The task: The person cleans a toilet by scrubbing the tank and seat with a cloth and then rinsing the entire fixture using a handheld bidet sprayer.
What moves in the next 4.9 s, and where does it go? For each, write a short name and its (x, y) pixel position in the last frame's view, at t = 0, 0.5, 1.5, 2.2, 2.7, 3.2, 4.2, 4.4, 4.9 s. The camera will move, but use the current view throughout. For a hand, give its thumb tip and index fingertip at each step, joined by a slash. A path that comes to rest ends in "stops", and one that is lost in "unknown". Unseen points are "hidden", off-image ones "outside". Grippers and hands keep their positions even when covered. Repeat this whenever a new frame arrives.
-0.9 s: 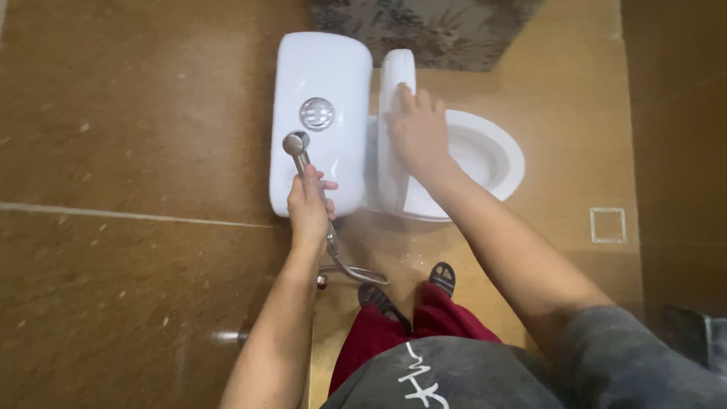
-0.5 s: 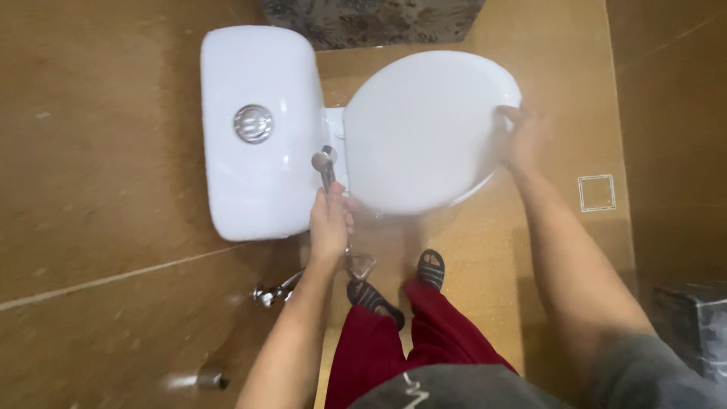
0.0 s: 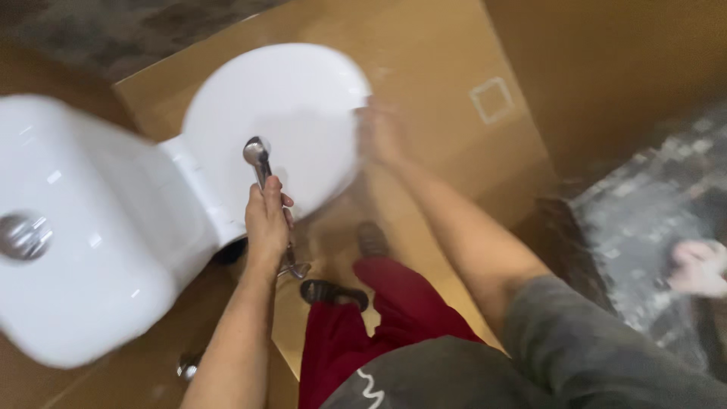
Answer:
chrome handheld bidet sprayer: (265, 177) (387, 146) (89, 129) outside outside outside outside outside outside
white toilet lid: (278, 127) (290, 112) stops
pale pink cleaning cloth: (697, 268) (697, 268) (107, 65) (47, 99) (55, 115) (62, 128) (84, 111) (105, 110) (80, 79)
left hand: (271, 180)/(281, 197) (400, 145)/(388, 161) (90, 124)/(133, 148) outside outside outside outside outside outside
right hand: (369, 104)/(358, 120) (617, 182)/(645, 169) (108, 53)/(126, 57) (71, 109)/(63, 106) (100, 148)/(88, 148) (72, 135)/(80, 133) (97, 134)/(101, 124) (109, 120)/(118, 113) (91, 86)/(100, 86)

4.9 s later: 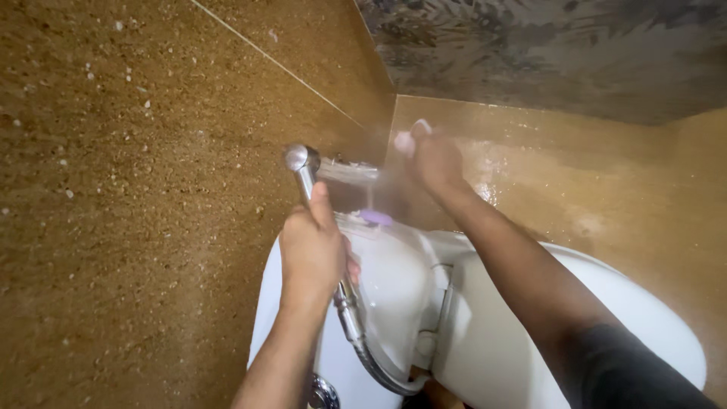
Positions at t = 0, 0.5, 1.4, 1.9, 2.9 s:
chrome handheld bidet sprayer: (318, 212) (312, 207) outside outside (427, 124)
pale pink cleaning cloth: (411, 139) (497, 171) outside outside outside
left hand: (320, 185)/(337, 232) (312, 177)/(326, 221) outside/(693, 82) outside (429, 114)/(451, 123)
right hand: (410, 141)/(414, 139) (484, 179)/(500, 164) outside outside outside

